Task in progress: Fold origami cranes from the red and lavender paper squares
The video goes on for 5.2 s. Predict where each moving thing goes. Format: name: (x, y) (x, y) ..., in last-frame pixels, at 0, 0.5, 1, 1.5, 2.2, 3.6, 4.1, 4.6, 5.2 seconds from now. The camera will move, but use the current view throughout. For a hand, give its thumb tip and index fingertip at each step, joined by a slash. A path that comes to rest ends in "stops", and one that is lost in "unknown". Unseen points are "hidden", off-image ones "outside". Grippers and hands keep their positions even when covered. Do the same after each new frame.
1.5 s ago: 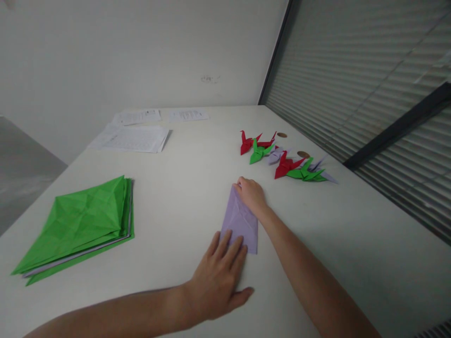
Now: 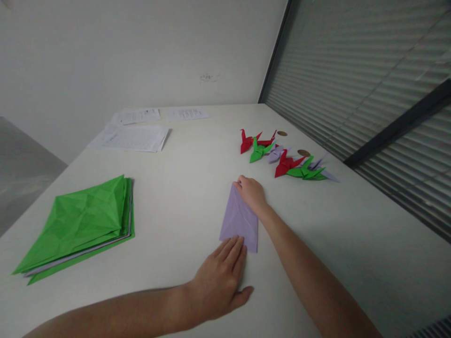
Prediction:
left hand: (253, 291)/(248, 249) (253, 291)/(248, 248) (253, 291)/(248, 248) (253, 291)/(248, 248) (253, 291)/(258, 250) stops
right hand: (235, 183)/(238, 184) (235, 183)/(238, 184) (235, 183)/(238, 184) (235, 183)/(239, 184) (235, 183)/(239, 184) (236, 182)/(242, 180) (236, 173)/(243, 176) (235, 191)/(237, 178) (231, 180)/(232, 166)

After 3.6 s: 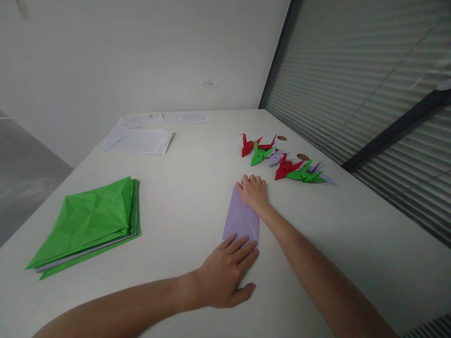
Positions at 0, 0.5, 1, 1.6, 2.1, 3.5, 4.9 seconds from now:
lavender folded paper: (242, 218) (243, 215) (242, 218) (243, 216) (241, 214) (236, 208) (225, 212)
left hand: (255, 290)/(261, 252) (256, 291)/(261, 252) (256, 290)/(261, 251) (255, 290)/(261, 251) (256, 291)/(261, 251) (235, 240)/(239, 231) (231, 237)/(238, 224)
right hand: (238, 184)/(244, 183) (237, 176)/(245, 178) (236, 192)/(238, 180) (233, 182)/(234, 169) (229, 216)/(225, 195) (241, 226)/(237, 217) (253, 214)/(244, 212)

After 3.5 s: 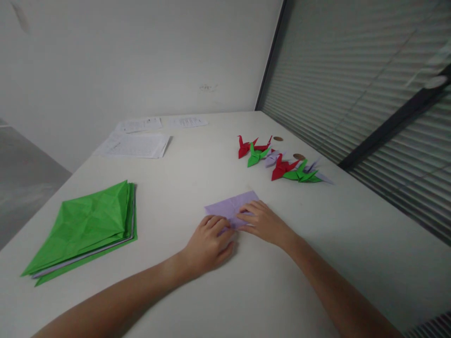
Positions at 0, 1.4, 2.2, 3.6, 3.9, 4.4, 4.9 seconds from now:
lavender folded paper: (233, 209) (222, 213) (244, 220) (249, 226) (245, 223) (238, 215) (236, 215)
left hand: (232, 242)/(236, 233) (229, 239)/(235, 225) (245, 279)/(248, 247) (243, 276)/(246, 236) (238, 259)/(237, 225) (238, 257)/(236, 224) (243, 274)/(243, 235)
right hand: (239, 227)/(234, 219) (251, 215)/(241, 213) (249, 213)/(250, 216) (266, 227)/(249, 215) (256, 223)/(245, 220) (253, 213)/(250, 219) (240, 205)/(246, 212)

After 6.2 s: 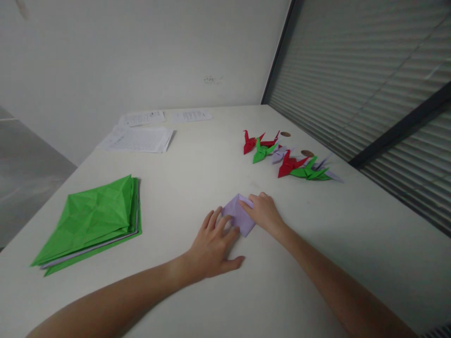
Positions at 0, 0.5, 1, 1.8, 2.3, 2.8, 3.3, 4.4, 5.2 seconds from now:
left hand: (243, 261)/(240, 230) (242, 261)/(240, 229) (242, 260)/(239, 228) (249, 272)/(246, 233) (244, 266)/(244, 230) (241, 259)/(241, 228) (241, 259)/(239, 227) (254, 286)/(251, 234) (253, 270)/(244, 225)
right hand: (241, 200)/(249, 205) (241, 201)/(249, 205) (240, 200)/(249, 204) (240, 201)/(248, 204) (240, 202)/(248, 205) (241, 203)/(251, 205) (242, 203)/(251, 205) (243, 204)/(252, 204) (238, 196)/(244, 193)

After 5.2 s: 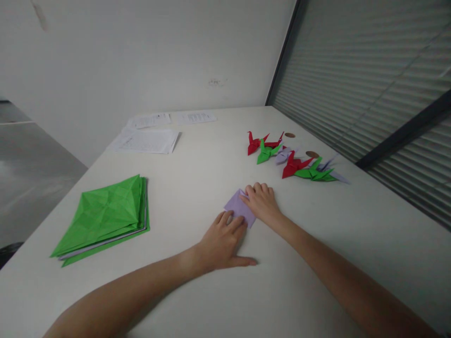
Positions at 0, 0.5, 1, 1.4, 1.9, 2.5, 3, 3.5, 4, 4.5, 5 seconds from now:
lavender folded paper: (241, 207) (234, 198) (235, 198) (235, 199) (235, 198) (236, 198) (235, 198) (236, 199) (235, 198) (235, 198) (233, 213)
left hand: (257, 268)/(248, 224) (250, 253)/(245, 217) (248, 252)/(247, 216) (245, 250)/(245, 217) (247, 249)/(246, 216) (246, 249)/(245, 215) (245, 248)/(245, 215) (245, 248)/(245, 216) (243, 241)/(240, 217) (242, 241)/(239, 214) (235, 226)/(238, 209)
right hand: (241, 196)/(248, 193) (233, 188)/(240, 180) (255, 216)/(239, 212) (255, 208)/(247, 200) (250, 217)/(242, 208) (250, 219)/(243, 209) (250, 218)/(242, 209) (252, 212)/(245, 205) (249, 219)/(242, 214) (249, 226)/(241, 216) (250, 227)/(244, 225)

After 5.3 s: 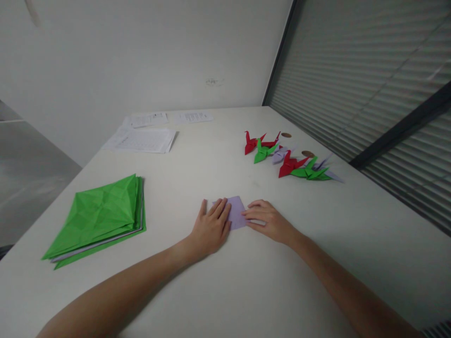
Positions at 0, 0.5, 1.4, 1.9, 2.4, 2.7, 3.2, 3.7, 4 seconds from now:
lavender folded paper: (231, 213) (231, 213) (233, 213) (236, 203) stops
left hand: (230, 221)/(233, 206) (231, 222)/(229, 203) (232, 225)/(233, 205) (236, 233)/(241, 220) (235, 233)/(239, 222) (235, 231)/(236, 221) (236, 234)/(238, 224) stops
right hand: (247, 222)/(240, 218) (246, 221)/(239, 210) (242, 220)/(236, 204) (244, 223)/(237, 216) (255, 212)/(253, 216) (252, 217)/(246, 212) (242, 235)/(235, 220) (257, 210)/(253, 209) (254, 212)/(249, 206)

